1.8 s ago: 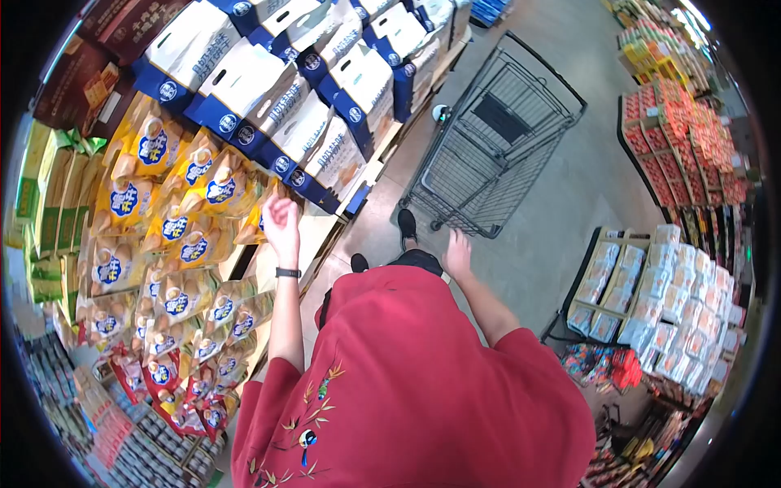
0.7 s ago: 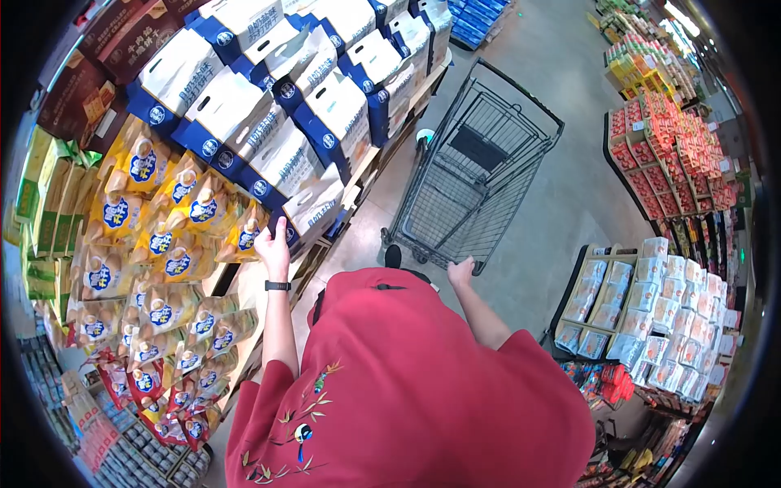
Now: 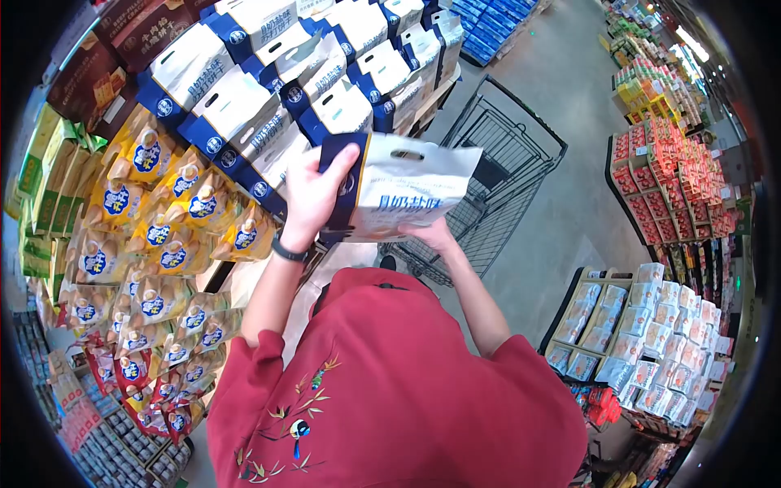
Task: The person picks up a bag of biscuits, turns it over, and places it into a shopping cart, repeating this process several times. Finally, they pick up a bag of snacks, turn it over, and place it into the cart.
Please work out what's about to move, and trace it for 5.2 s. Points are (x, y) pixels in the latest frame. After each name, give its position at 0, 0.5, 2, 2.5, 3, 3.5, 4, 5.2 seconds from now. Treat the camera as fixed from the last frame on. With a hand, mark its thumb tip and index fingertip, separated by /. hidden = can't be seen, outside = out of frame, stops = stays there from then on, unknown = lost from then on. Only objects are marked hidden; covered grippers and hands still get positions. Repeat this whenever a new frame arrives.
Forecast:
white and blue biscuit bag: (397, 187) (446, 173) (449, 199) (442, 197) stops
white and blue biscuit bag: (402, 106) (402, 106) (402, 106) (402, 106) (402, 106) (402, 106) (400, 108) (480, 152)
black wire shopping cart: (491, 189) (491, 189) (484, 191) (478, 185) (479, 173) (478, 179) (480, 181) (513, 168)
left hand: (354, 148)/(362, 148) (420, 150)/(422, 141) (413, 231)/(407, 210) (414, 228)/(408, 210) (415, 230)/(406, 209) (401, 192)/(387, 175) (395, 94)/(390, 92) (510, 89)/(507, 90)
right hand: (400, 229)/(403, 200) (461, 205)/(452, 196) (454, 211)/(458, 208) (449, 213)/(452, 210) (438, 231)/(437, 229) (436, 261)/(439, 262) (444, 266)/(449, 266) (494, 194)/(494, 180)

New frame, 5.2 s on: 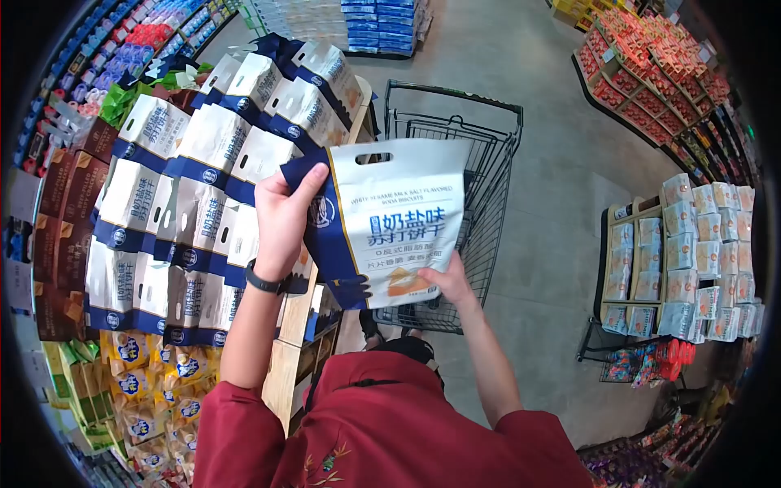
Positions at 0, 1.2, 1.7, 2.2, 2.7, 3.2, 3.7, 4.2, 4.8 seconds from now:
white and blue biscuit bag: (384, 222) (417, 249) (444, 251) (416, 228) (423, 227) (433, 220) stops
white and blue biscuit bag: (245, 242) (245, 242) (245, 242) (245, 242) (245, 242) (245, 242) (245, 242) (273, 253) (323, 292)
black wire shopping cart: (458, 201) (458, 201) (449, 202) (446, 218) (447, 221) (457, 205) (460, 207) (456, 204) (464, 216)
left hand: (323, 168)/(329, 165) (386, 280)/(382, 269) (385, 306)/(371, 286) (386, 301)/(374, 281) (392, 298)/(378, 279) (396, 289)/(373, 274) (246, 279)/(234, 286) (242, 268)/(238, 271) (286, 295)/(280, 291)
right hand: (418, 273)/(417, 246) (435, 288)/(443, 268) (451, 272)/(460, 264) (426, 241)/(432, 237) (440, 257)/(448, 249) (452, 302)/(464, 284) (484, 302)/(495, 288) (488, 294)/(500, 277) (481, 305)/(507, 292)

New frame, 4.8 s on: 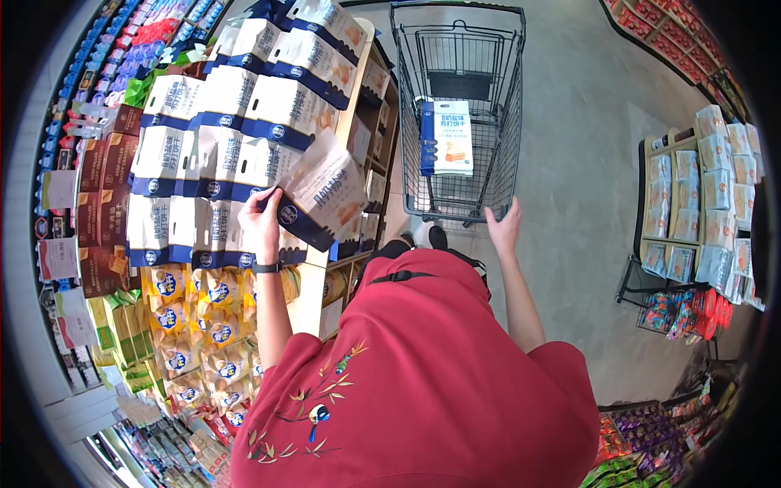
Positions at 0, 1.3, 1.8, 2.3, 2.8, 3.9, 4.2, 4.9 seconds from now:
white and blue biscuit bag: (320, 193) (366, 236) (343, 271) (339, 259) (419, 182) (446, 128) (445, 122) (440, 61)
black wire shopping cart: (461, 120) (434, 162) (434, 162) (434, 162) (434, 162) (459, 110) (459, 108) (450, 63)
left hand: (279, 191)/(274, 188) (329, 301)/(337, 279) (322, 333)/(326, 310) (322, 312)/(328, 295) (371, 225)/(387, 226) (422, 198)/(434, 211) (424, 199)/(435, 208) (426, 146)/(440, 153)
right hand: (489, 209)/(517, 197) (388, 308)/(402, 276) (372, 328)/(382, 296) (374, 305)/(378, 268) (443, 205)/(447, 193) (460, 149)/(465, 149) (463, 147)/(477, 147) (457, 168)/(467, 156)

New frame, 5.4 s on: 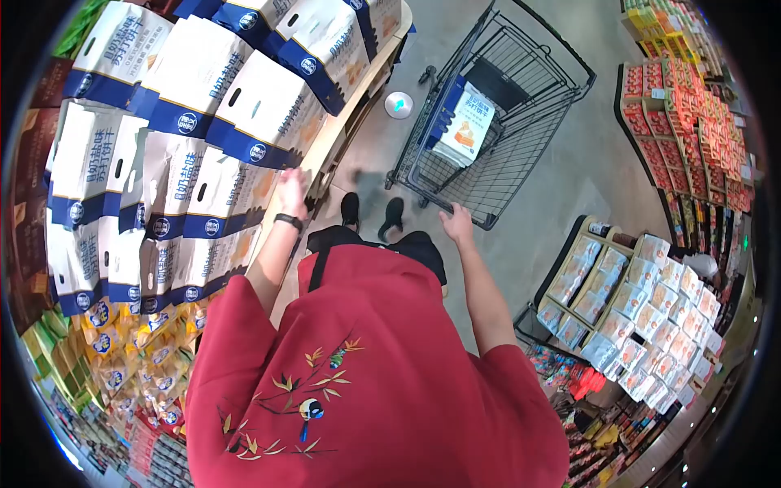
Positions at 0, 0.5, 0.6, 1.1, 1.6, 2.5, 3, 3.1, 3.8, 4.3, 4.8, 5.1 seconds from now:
white and blue biscuit bag: (270, 116) (275, 113) (273, 116) (306, 128) (352, 172) (381, 142) (348, 160) (349, 159) (402, 128) (480, 127) (542, 129) (538, 123)
black wire shopping cart: (491, 122) (499, 110) (503, 111) (505, 117) (514, 122) stops
left hand: (299, 168)/(294, 169) (252, 143)/(249, 153) (251, 147)/(254, 160) (269, 159)/(271, 173) (309, 193)/(307, 202) (325, 183)/(323, 149) (305, 188)/(317, 188) (304, 184)/(316, 185) (359, 155)/(362, 150) (413, 138)/(418, 145) (479, 122)/(482, 136) (468, 127)/(463, 129)
right hand: (440, 212)/(453, 202) (445, 208)/(458, 193) (446, 211)/(459, 195) (449, 214)/(460, 202) (431, 205)/(447, 178) (447, 140)/(430, 123) (400, 190)/(407, 146) (392, 208)/(407, 161) (431, 182)/(437, 141) (477, 175)/(475, 148) (521, 173)/(514, 154) (519, 157)/(512, 148)

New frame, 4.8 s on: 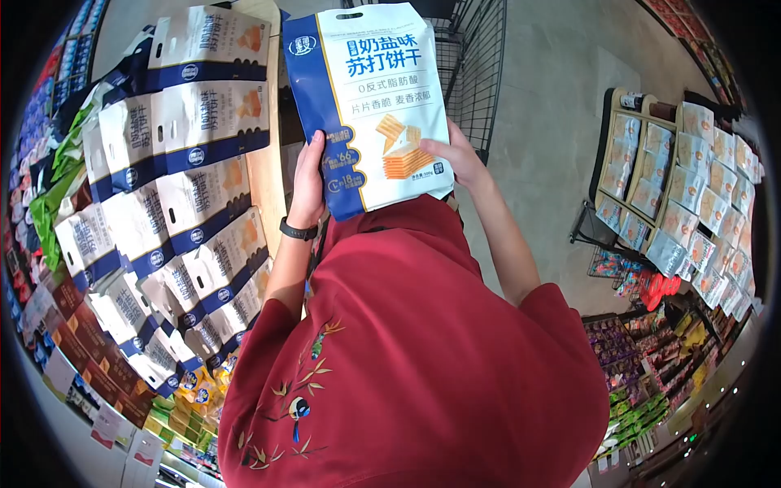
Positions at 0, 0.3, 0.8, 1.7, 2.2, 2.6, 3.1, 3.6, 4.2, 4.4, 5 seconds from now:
white and blue biscuit bag: (370, 110) (398, 70) (388, 52) (372, 64) (372, 64) (372, 64) (372, 64) (372, 64) hidden hidden hidden
white and blue biscuit bag: (209, 119) (209, 119) (209, 119) (209, 119) (207, 120) (214, 119) (256, 106) (332, 129) (290, 110) (296, 99) (284, 129)
left hand: (319, 133)/(344, 134) (335, 125)/(344, 120) (314, 221)/(322, 213) (255, 206)/(255, 200) (174, 157)/(171, 166) (190, 153)/(197, 156) (229, 148)/(227, 148) (214, 193)/(214, 183) (137, 130)/(162, 116) (149, 151)/(159, 114) (165, 181)/(164, 151)
right hand: (421, 144)/(414, 114) (436, 103)/(431, 90) (423, 68)/(426, 64) (438, 155)/(440, 147) (447, 141)/(453, 135) (439, 170)/(443, 162) (428, 156)/(436, 142) (349, 161)/(346, 122) (322, 118)/(312, 88) (338, 104)/(322, 74) (334, 144)/(321, 108)

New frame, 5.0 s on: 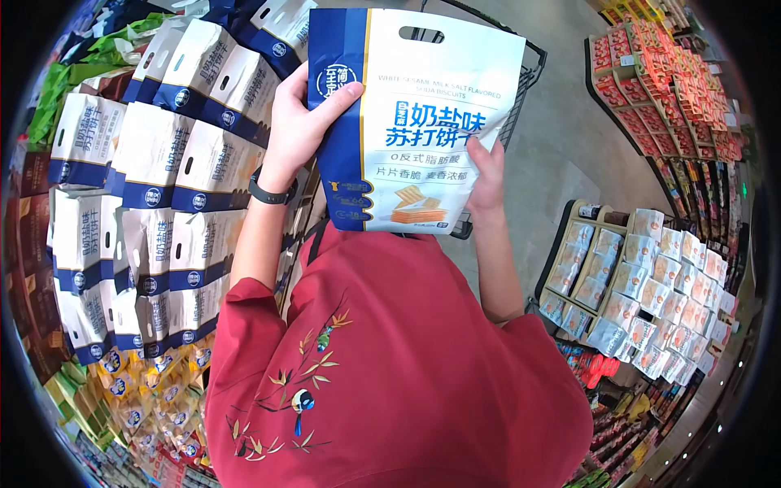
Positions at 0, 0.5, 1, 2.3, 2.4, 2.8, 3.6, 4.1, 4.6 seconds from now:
white and blue biscuit bag: (409, 122) (408, 130) (418, 140) (429, 125) stops
white and blue biscuit bag: (282, 30) (282, 30) (282, 30) (282, 30) (282, 30) (282, 30) (342, 15) (390, 20) (548, 104)
left hand: (354, 84)/(351, 68) (323, 81)/(340, 71) (378, 155)/(381, 154) (331, 200)/(334, 203) (333, 204)/(336, 207) (330, 179)/(329, 177) (282, 42)/(271, 48) (322, 51)/(311, 66) (370, 93)/(354, 98)
right hand: (469, 139)/(457, 118) (468, 144)/(457, 124) (461, 158)/(457, 140) (440, 148)/(443, 146) (439, 149)/(443, 148) (449, 166)/(448, 171) (445, 212)/(446, 212) (446, 217)/(446, 216) (450, 209)/(447, 211)

